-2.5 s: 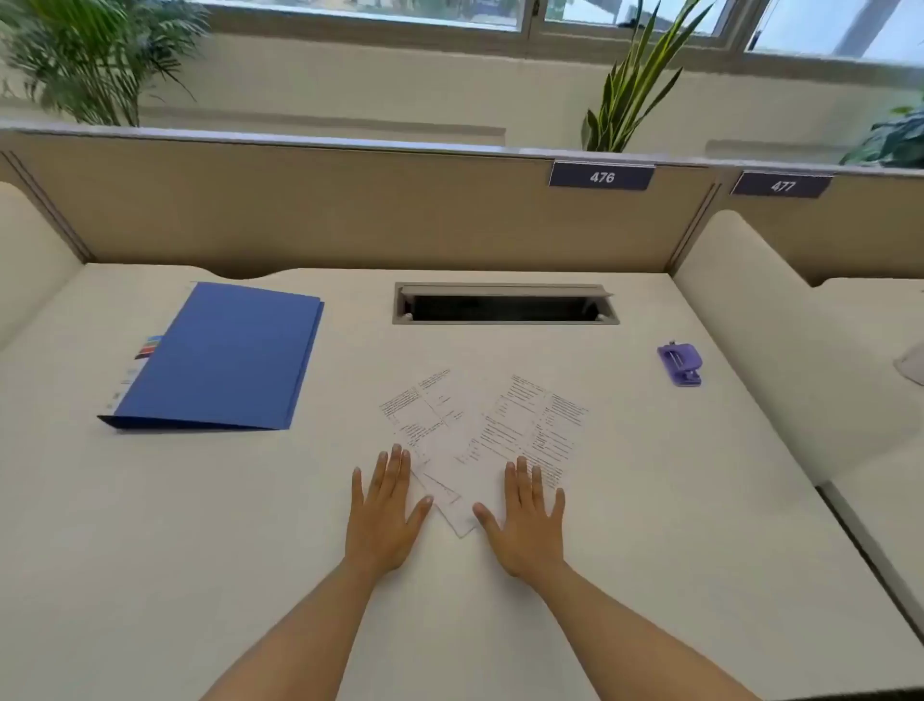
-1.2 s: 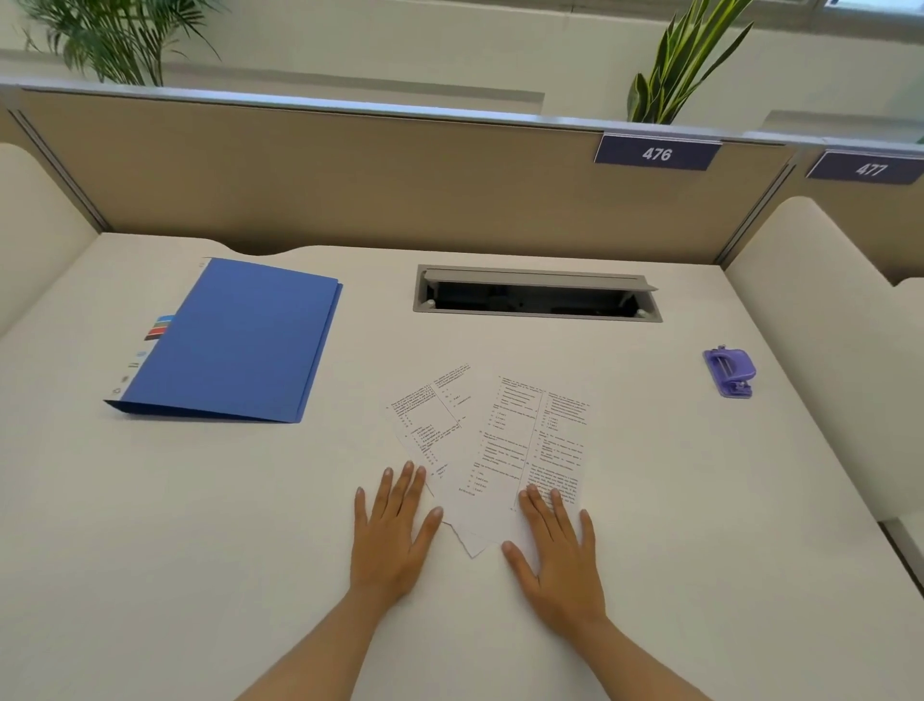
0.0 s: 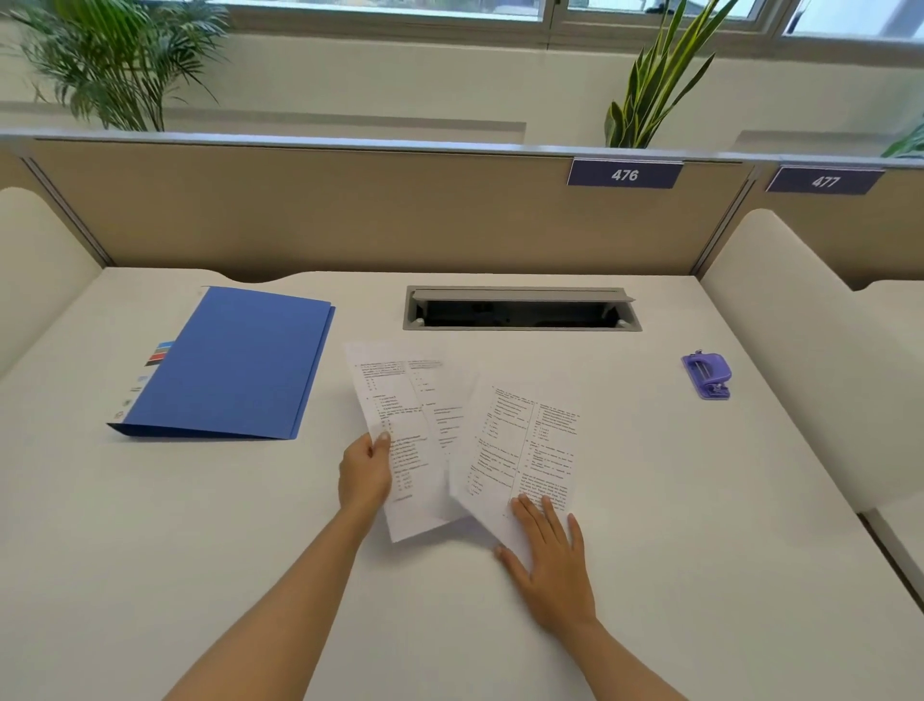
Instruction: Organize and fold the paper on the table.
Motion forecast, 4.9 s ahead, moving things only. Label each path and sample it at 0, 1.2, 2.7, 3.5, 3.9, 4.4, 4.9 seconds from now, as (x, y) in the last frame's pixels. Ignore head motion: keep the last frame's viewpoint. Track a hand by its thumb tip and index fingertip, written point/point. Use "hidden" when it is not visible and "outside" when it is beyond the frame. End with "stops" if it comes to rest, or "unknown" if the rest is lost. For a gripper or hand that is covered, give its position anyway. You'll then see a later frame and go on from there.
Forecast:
stack of printed white paper sheets: (465, 451) (446, 481) (463, 511) (464, 505) (469, 492) (481, 472) (478, 450)
left hand: (384, 430)/(396, 440) (349, 480)/(373, 491) (402, 515)/(374, 489) (425, 512)/(405, 496) (425, 501)/(421, 496) (429, 489)/(421, 486) (431, 465)/(421, 454)
right hand: (503, 543)/(515, 501) (506, 557)/(461, 536) (508, 569)/(539, 509) (505, 570)/(532, 509) (510, 563)/(537, 508) (536, 495)/(539, 478) (531, 478)/(526, 460)

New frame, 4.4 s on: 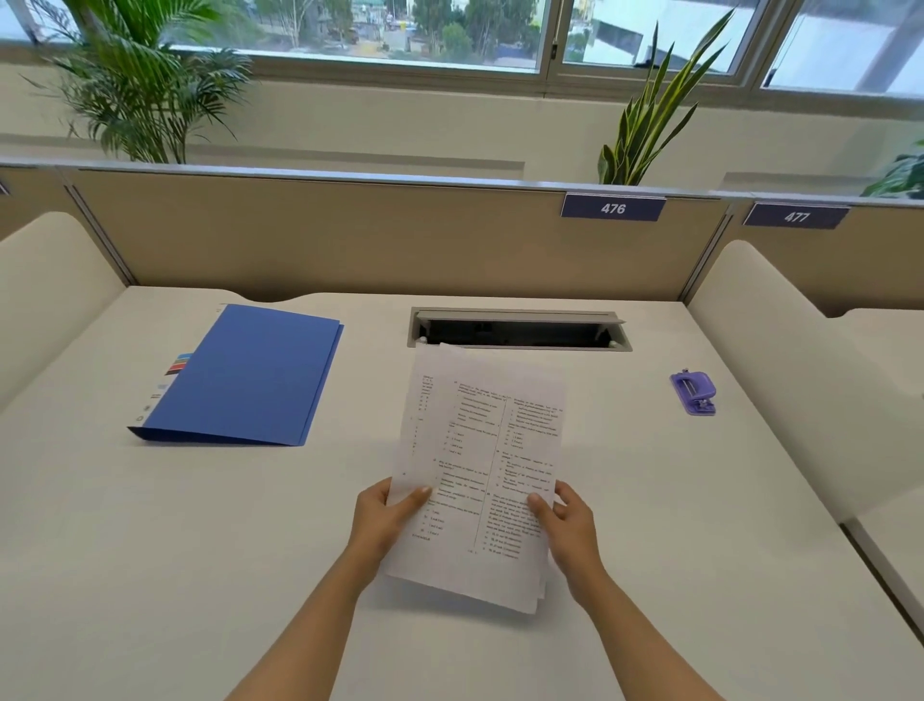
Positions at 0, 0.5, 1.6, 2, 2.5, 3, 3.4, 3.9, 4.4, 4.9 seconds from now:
stack of printed white paper sheets: (479, 471) (477, 449) (471, 453) (471, 452) (476, 452) (479, 448) (481, 451) (480, 453) (471, 460) (466, 465)
left hand: (431, 486)/(424, 484) (433, 462)/(424, 453) (442, 448)/(427, 429) (446, 440)/(432, 420) (451, 446)/(436, 428) (453, 450)/(435, 431) (456, 457)/(437, 439) (454, 467)/(436, 447) (440, 469)/(429, 461) (437, 491)/(425, 476)
right hand: (531, 494)/(534, 479) (526, 476)/(522, 460) (509, 452)/(509, 439) (507, 446)/(510, 432) (506, 451)/(507, 439) (508, 455)/(509, 442) (512, 463)/(510, 451) (511, 469)/(510, 456) (511, 468)/(510, 460) (509, 464)/(514, 453)

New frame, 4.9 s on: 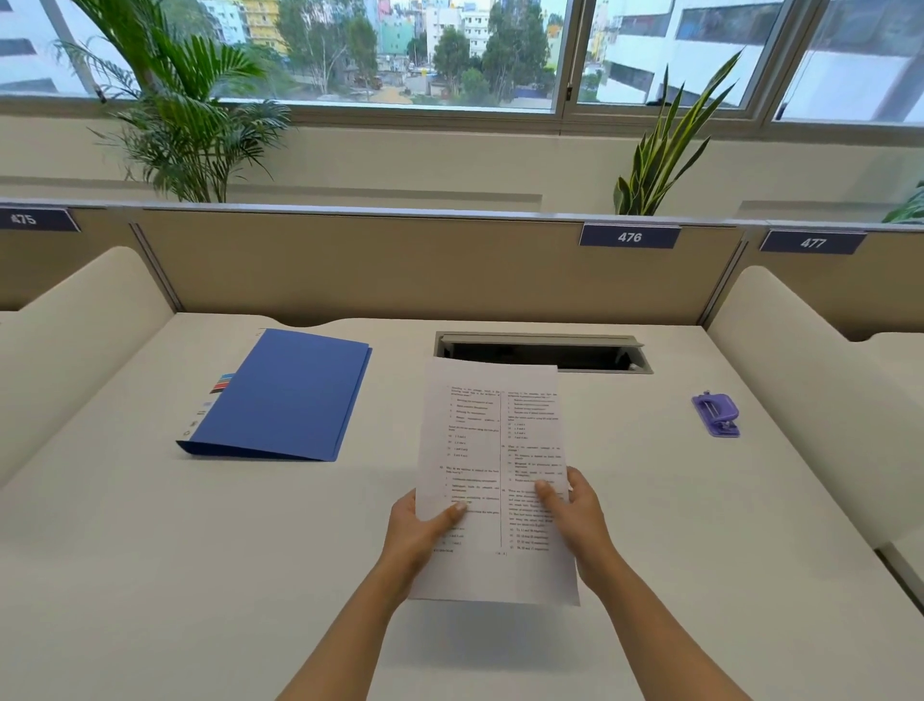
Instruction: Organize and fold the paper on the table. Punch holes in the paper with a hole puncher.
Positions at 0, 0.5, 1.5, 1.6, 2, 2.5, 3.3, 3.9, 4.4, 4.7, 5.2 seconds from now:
stack of printed white paper sheets: (494, 480) (481, 452) (475, 465) (466, 464) (453, 472) (473, 487) (498, 512) stops
small purple hole puncher: (716, 413) (716, 413) (716, 413) (716, 413) (716, 413) (716, 413) (716, 413) (714, 409) (707, 412) (672, 426) (593, 495)
left hand: (467, 503)/(455, 489) (452, 479)/(441, 460) (434, 440)/(413, 417) (413, 426)/(395, 422) (420, 444)/(406, 421) (433, 475)/(431, 457) (443, 510)/(459, 503) stops
right hand: (535, 480)/(540, 469) (536, 465)/(568, 429) (501, 439)/(504, 410) (504, 438)/(505, 410) (498, 458)/(505, 427) (519, 488)/(518, 472) (581, 523)/(532, 503) (716, 434)/(711, 412) (724, 416)/(717, 401) (683, 426)/(685, 417) (608, 496)/(604, 467)

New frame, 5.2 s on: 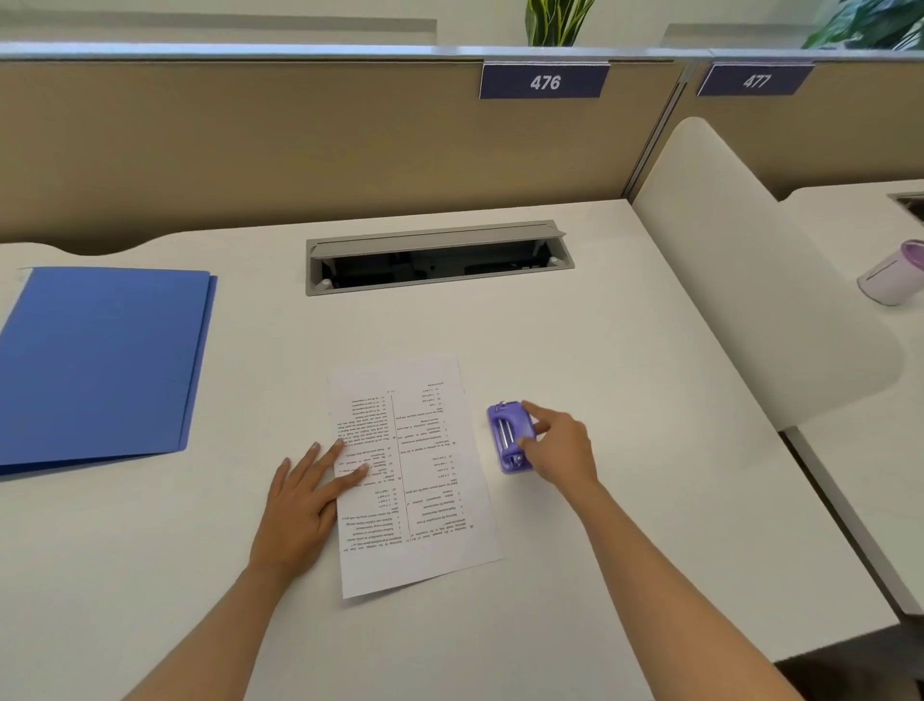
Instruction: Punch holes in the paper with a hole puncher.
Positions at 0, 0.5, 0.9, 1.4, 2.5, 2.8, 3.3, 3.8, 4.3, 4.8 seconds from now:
stack of printed white paper sheets: (410, 470) (407, 471) (409, 465) (406, 476) (436, 476) stops
small purple hole puncher: (513, 437) (499, 464) (497, 467) (498, 474) (503, 473) (506, 473) (504, 469) stops
left hand: (339, 486)/(362, 466) (347, 482)/(322, 439) (364, 444)/(364, 447) (362, 479)/(350, 462) (394, 480)/(383, 463) (400, 480)/(381, 467) (410, 503)/(367, 448) (406, 503)/(346, 454) stops
right hand: (529, 440)/(523, 403) (513, 467)/(513, 428) (514, 469)/(511, 428) (517, 448)/(511, 434) (515, 449)/(510, 437) (514, 450)/(513, 437) (512, 448)/(531, 416) (511, 449)/(539, 406) (510, 453)/(549, 400) (515, 447)/(543, 432)

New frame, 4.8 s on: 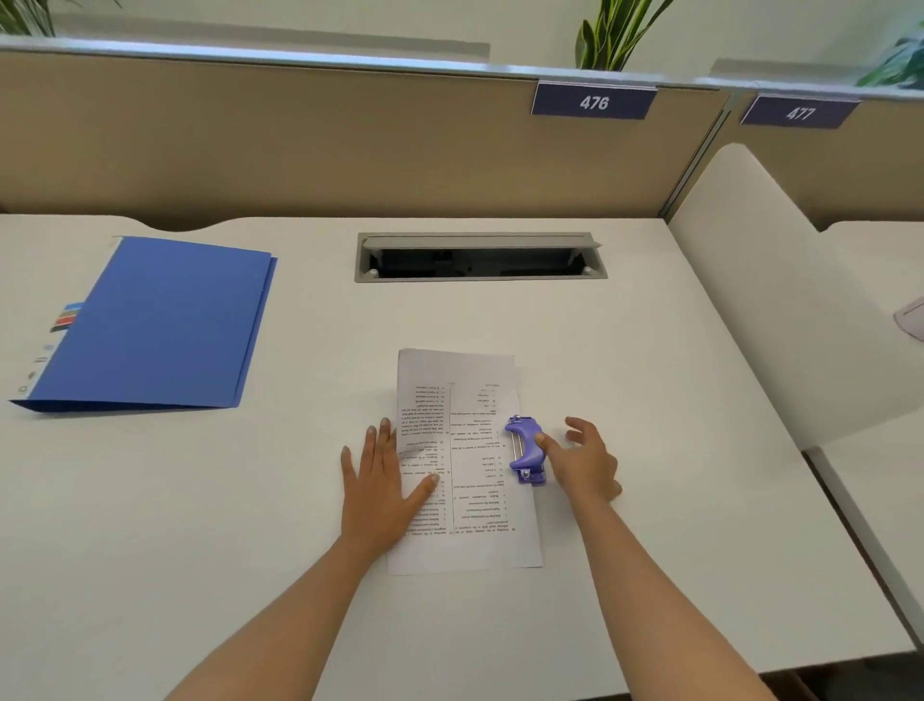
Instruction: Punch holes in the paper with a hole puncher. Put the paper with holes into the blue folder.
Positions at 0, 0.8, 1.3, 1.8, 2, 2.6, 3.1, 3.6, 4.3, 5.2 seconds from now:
stack of printed white paper sheets: (462, 458) (406, 430) (376, 390) (398, 394) (398, 411) (390, 409) (381, 354) (371, 393) (396, 443) (369, 456)
small purple hole puncher: (527, 449) (517, 459) (479, 468) stops
blue ring binder folder: (153, 325) (153, 325) (153, 325) (153, 325) (153, 325) (148, 324) (169, 348) (124, 430) (257, 467) (263, 465)
left hand: (432, 472)/(384, 423) (349, 427)/(357, 419) (316, 404)/(320, 394) (230, 434)/(219, 404) (185, 428)/(198, 380) (177, 404)/(198, 352) (44, 337)/(63, 333) outside (8, 568)/outside (283, 462)/(292, 457)
right hand: (540, 434)/(567, 423) (539, 436)/(542, 421) (434, 371)/(430, 375) (440, 373)/(434, 377) (435, 386)/(433, 390) (430, 386)/(428, 394) (432, 305)/(418, 314) (395, 306)/(371, 323) (347, 417)/(338, 419) (311, 464)/(310, 438)

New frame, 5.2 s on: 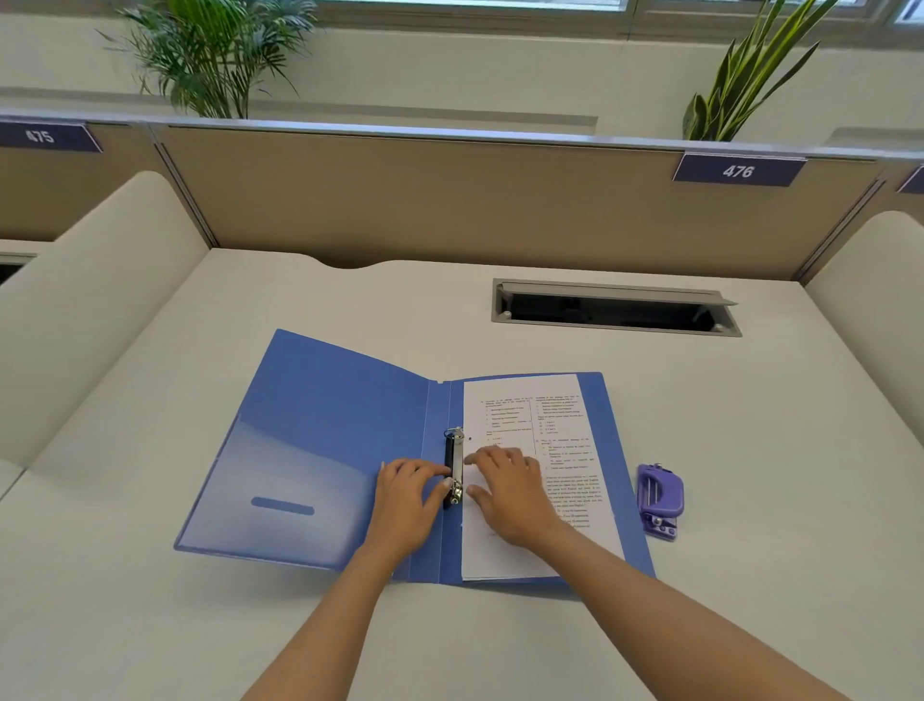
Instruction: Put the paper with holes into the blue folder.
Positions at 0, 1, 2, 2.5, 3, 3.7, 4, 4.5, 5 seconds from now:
stack of printed white paper sheets: (537, 477) (537, 477) (537, 477) (538, 482) (580, 474) (571, 422) (571, 438) (567, 427) (563, 452)
left hand: (447, 476)/(447, 474) (443, 444)/(442, 491) (509, 542)/(452, 525) (495, 522)/(485, 508) (520, 509)/(507, 487) (511, 429)/(499, 412) (512, 431)/(504, 422) (510, 435)/(504, 424) (513, 442)/(500, 436)
right hand: (469, 482)/(466, 458) (466, 475)/(460, 495) (543, 560)/(585, 504) (553, 556)/(586, 505) (622, 493)/(622, 476) (620, 443)/(620, 422) (625, 444)/(621, 422) (624, 448)/(613, 429) (623, 451)/(618, 442)

